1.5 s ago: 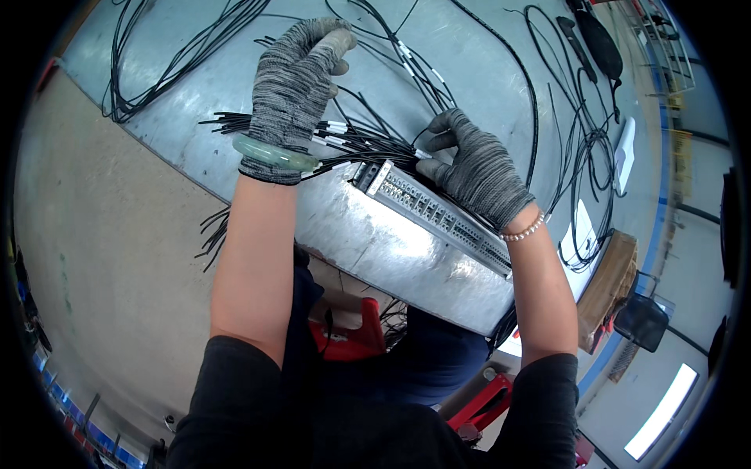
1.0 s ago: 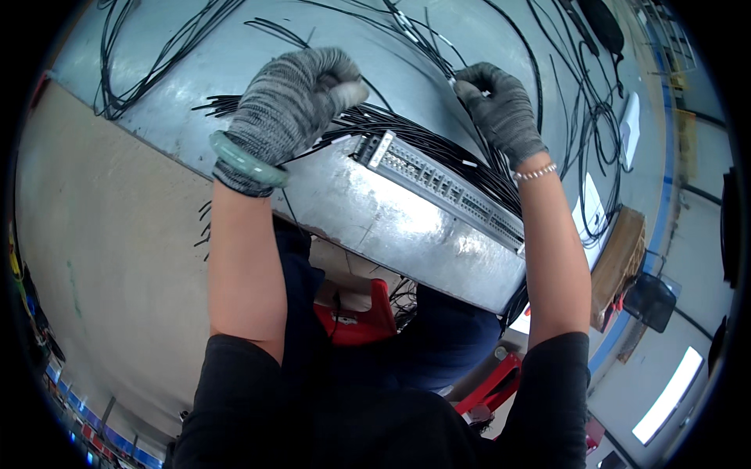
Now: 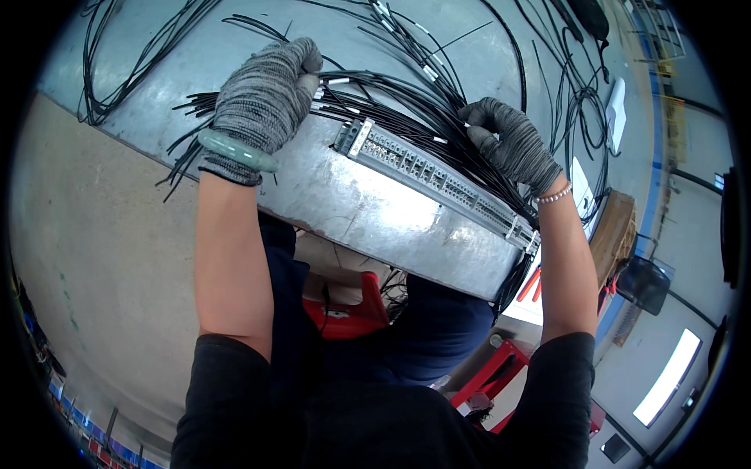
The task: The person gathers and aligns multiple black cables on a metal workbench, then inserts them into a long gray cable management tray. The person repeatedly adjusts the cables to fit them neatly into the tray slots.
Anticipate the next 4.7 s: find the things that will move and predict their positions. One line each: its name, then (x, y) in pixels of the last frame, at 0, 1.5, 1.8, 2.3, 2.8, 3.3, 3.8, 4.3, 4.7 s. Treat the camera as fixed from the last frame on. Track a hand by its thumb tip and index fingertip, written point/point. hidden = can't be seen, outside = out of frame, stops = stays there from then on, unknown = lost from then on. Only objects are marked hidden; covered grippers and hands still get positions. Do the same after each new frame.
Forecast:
bundle of black cables with white labels: (405, 103) (407, 98) (376, 93) (408, 72) (408, 73) (400, 77) (388, 79) (386, 72) (384, 69)
left hand: (310, 76)/(309, 60) (335, 55)/(326, 47) (346, 33)/(337, 10) outside (325, 2)/outside outside/(313, 1) outside/(321, 1) outside/(318, 2) outside/(320, 7)
right hand: (472, 128)/(471, 124) (472, 90)/(473, 72) (365, 53)/(372, 37) (393, 15)/(388, 35) (391, 32)/(392, 27) (383, 39)/(388, 38) (358, 34)/(362, 32) (359, 16)/(358, 28) (354, 18)/(363, 29)

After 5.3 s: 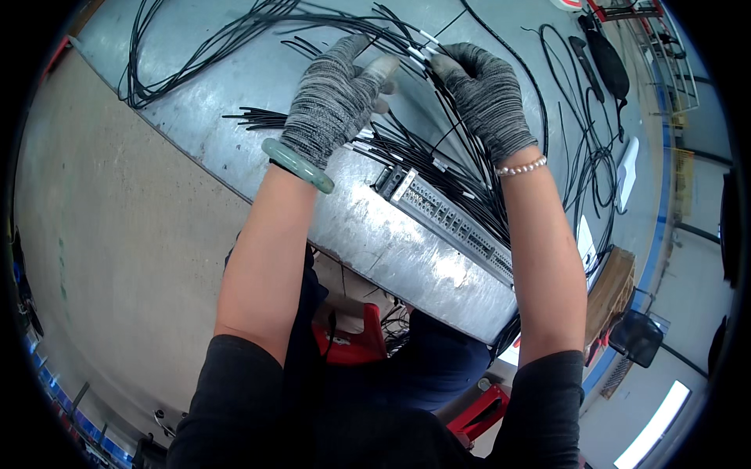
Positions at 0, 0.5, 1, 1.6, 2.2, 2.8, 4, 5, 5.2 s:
bundle of black cables with white labels: (446, 129) (438, 131) (441, 139) (466, 166) (455, 165) (458, 169) (440, 165) (426, 139) (430, 142)
left hand: (393, 58)/(370, 54) (382, 128)/(375, 115) (401, 119)/(391, 103) (456, 92)/(450, 93) (393, 131)/(384, 118) (418, 160)/(412, 147) (325, 134)/(341, 106) (366, 109)/(358, 93) (365, 105)/(359, 87)
right hand: (429, 62)/(433, 53) (450, 165)/(445, 155) (470, 163)/(466, 158) (468, 160)/(467, 157) (472, 196)/(472, 184) (487, 180)/(484, 176) (495, 176)/(489, 167) (453, 170)/(454, 159) (463, 159)/(466, 157)

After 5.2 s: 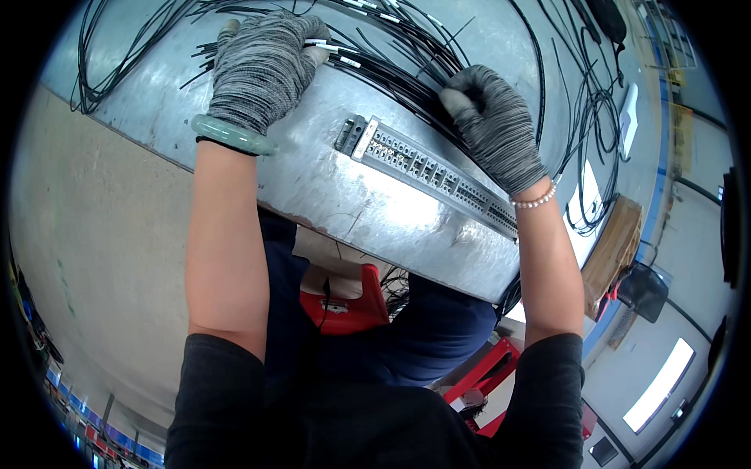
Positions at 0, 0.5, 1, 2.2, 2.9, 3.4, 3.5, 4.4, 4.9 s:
bundle of black cables with white labels: (401, 80) (401, 79) (424, 91) (404, 80) stops
single black cable with white label: hidden hidden hidden hidden hidden hidden hidden (404, 80) (425, 73)
left hand: (319, 48)/(311, 31) (319, 51)/(308, 34) (315, 51)/(308, 35) (311, 58)/(308, 42) (313, 45)/(316, 38) (317, 43)/(322, 33) (316, 42)/(320, 31) (327, 28)/(330, 20) (327, 32)/(336, 23)
right hand: (444, 95)/(448, 93) (449, 81)/(452, 91) (453, 88)/(461, 94) (450, 94)/(456, 105) (450, 94)/(455, 102) (444, 81)/(449, 79) (440, 81)/(443, 79) (412, 94)/(423, 89) (432, 83)/(428, 84)

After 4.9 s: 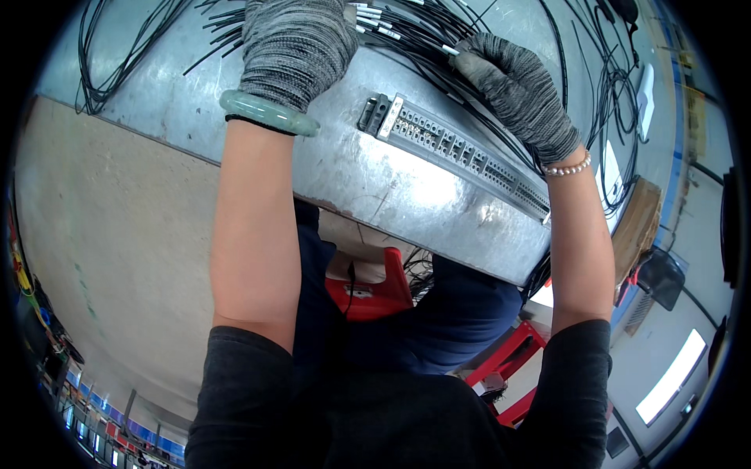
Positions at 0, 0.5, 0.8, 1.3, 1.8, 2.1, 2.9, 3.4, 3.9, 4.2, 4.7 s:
bundle of black cables with white labels: (428, 53) (433, 60) (435, 65) (448, 65) (450, 63) (445, 55) (444, 55) (409, 39) (399, 30) outside (423, 16)
single black cable with white label: (448, 49) (461, 45) (459, 46) (490, 58) (527, 27) (538, 23) (487, 53) (410, 23) (369, 44) (404, 103) (409, 5)
left hand: (343, 10)/(351, 2) (346, 7)/outside (347, 7)/outside (352, 8)/(358, 3) (346, 13)/(353, 6) (344, 15)/(351, 1) (348, 11)/(352, 1) (344, 10)/outside outside (392, 59)/(389, 42) (407, 56)/(400, 30)
right hand: (457, 60)/(452, 61) (476, 37)/(472, 76) (477, 40)/(466, 72) (508, 52)/(500, 88) (595, 43)/(577, 69) (631, 59)/(613, 76) (539, 96)/(503, 64) (420, 38)/(407, 23) (395, 63)/(394, 57) (384, 59)/(392, 37) (422, 4)/(432, 0)

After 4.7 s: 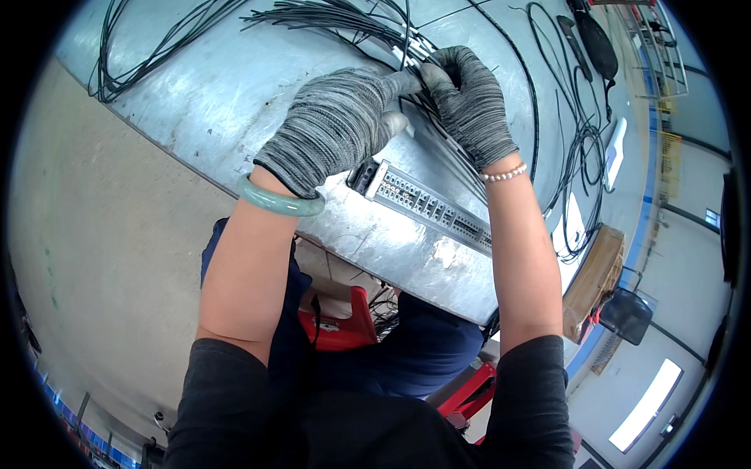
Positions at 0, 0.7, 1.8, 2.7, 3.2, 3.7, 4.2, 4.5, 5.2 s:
bundle of black cables with white labels: (420, 82) (430, 103) (437, 102) (440, 107) (440, 106) (442, 110) (441, 110) (445, 107) (484, 168)
left hand: (402, 118)/(399, 92) (424, 67)/(403, 67) (401, 60)/(393, 80) (397, 75)/(387, 74) (397, 63)/(393, 65) (396, 63)/(393, 65) (386, 69)/(378, 66) (371, 83)/(352, 98) (450, 144)/(448, 130)
right hand: (421, 70)/(430, 67) (437, 74)/(433, 73) (455, 78)/(450, 79) (450, 78)/(446, 83) (455, 77)/(450, 74) (451, 86)/(448, 81) (441, 83)/(440, 83) (508, 85)/(506, 60) (544, 244)/(545, 238)

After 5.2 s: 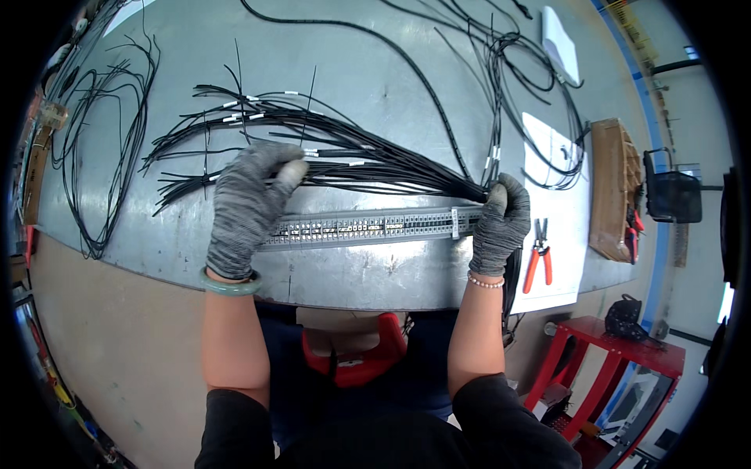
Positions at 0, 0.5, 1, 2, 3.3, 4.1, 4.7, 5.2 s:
bundle of black cables with white labels: (358, 158) (392, 164) (372, 158) (360, 153) (394, 165) (397, 163) (439, 174) (383, 155)
long gray slotted terminal rail: (370, 226) (380, 224) (382, 202) (389, 200) (402, 214) (404, 213) (414, 210) (401, 204)
left hand: (296, 166)/(294, 154) (347, 171)/(346, 149) (332, 157)/(332, 148) (313, 155)/(315, 144) (365, 163)/(372, 148) (381, 167)/(375, 182) (446, 173)/(447, 148) (468, 195)/(461, 175)
right hand: (500, 187)/(500, 179) (390, 243)/(412, 187) (401, 205)/(397, 189) (404, 211)/(409, 189) (421, 228)/(439, 192) (418, 228)/(436, 193) (446, 224)/(468, 187) (494, 194)/(495, 190)

